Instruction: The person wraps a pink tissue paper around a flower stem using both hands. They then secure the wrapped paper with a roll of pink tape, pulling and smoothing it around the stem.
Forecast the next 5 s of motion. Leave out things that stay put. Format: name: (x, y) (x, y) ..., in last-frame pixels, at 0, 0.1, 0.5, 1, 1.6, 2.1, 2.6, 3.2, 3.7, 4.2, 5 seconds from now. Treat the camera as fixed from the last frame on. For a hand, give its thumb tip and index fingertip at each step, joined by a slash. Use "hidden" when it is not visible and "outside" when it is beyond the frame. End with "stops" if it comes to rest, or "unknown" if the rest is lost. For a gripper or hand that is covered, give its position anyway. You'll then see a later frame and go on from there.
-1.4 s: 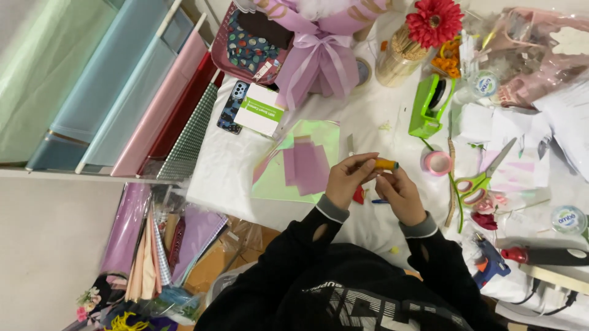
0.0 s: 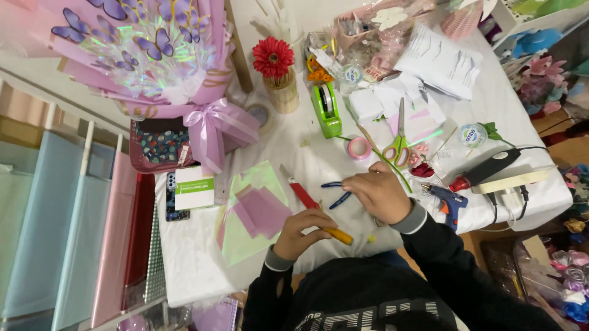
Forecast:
small orange cylindrical tool: (339, 235) (326, 223) (341, 232) (333, 221) (271, 132) stops
pink tape roll: (359, 148) (359, 148) (359, 148) (359, 148) (359, 148) (359, 148) (360, 162) (335, 163) (361, 164) (335, 160) (508, 114)
lilac tape roll: hidden hidden hidden hidden hidden hidden hidden (358, 162) (364, 167) (339, 162) (508, 117)
green flower stem: (382, 158) (382, 158) (382, 158) (382, 158) (382, 158) (377, 164) (385, 179) (404, 157) (402, 150) (367, 164) (354, 156)
brown twig: (375, 150) (375, 150) (375, 150) (375, 150) (375, 150) (375, 150) (384, 169) (407, 144) (413, 156) (372, 164) (364, 153)
left hand: (334, 233)/(336, 223) (320, 223)/(320, 212) (335, 229)/(336, 220) (327, 216)/(329, 201) (285, 138)/(270, 142) (329, 193)/(327, 184) (357, 173)/(366, 153) (339, 173)/(328, 147) (360, 179)/(359, 151) (337, 171)/(332, 149) (444, 154)/(436, 131)
right hand: (348, 188)/(342, 187) (343, 199)/(339, 201) (344, 186)/(344, 188) (336, 187)/(337, 191) (366, 187)/(372, 175) (387, 177)/(393, 176) (398, 198)/(403, 186) (415, 177)/(419, 171) (413, 187)/(414, 176) (381, 197)/(391, 184) (515, 105)/(521, 110)

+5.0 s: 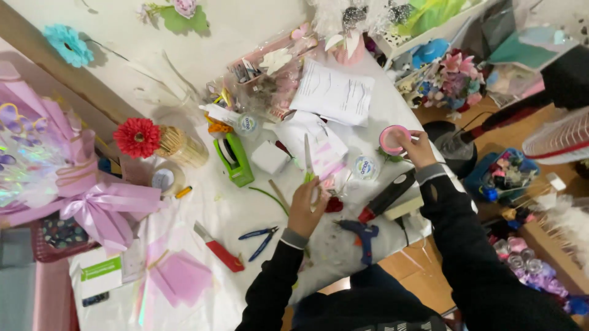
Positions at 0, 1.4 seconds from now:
pink tape roll: (395, 140) (394, 127)
lilac tape roll: (396, 143) (397, 127)
white printed paper packet: (333, 93) (379, 85)
left hand: (328, 199)/(317, 177) (316, 149)/(316, 149)
right hand: (398, 132)/(410, 132) (421, 102)/(397, 83)

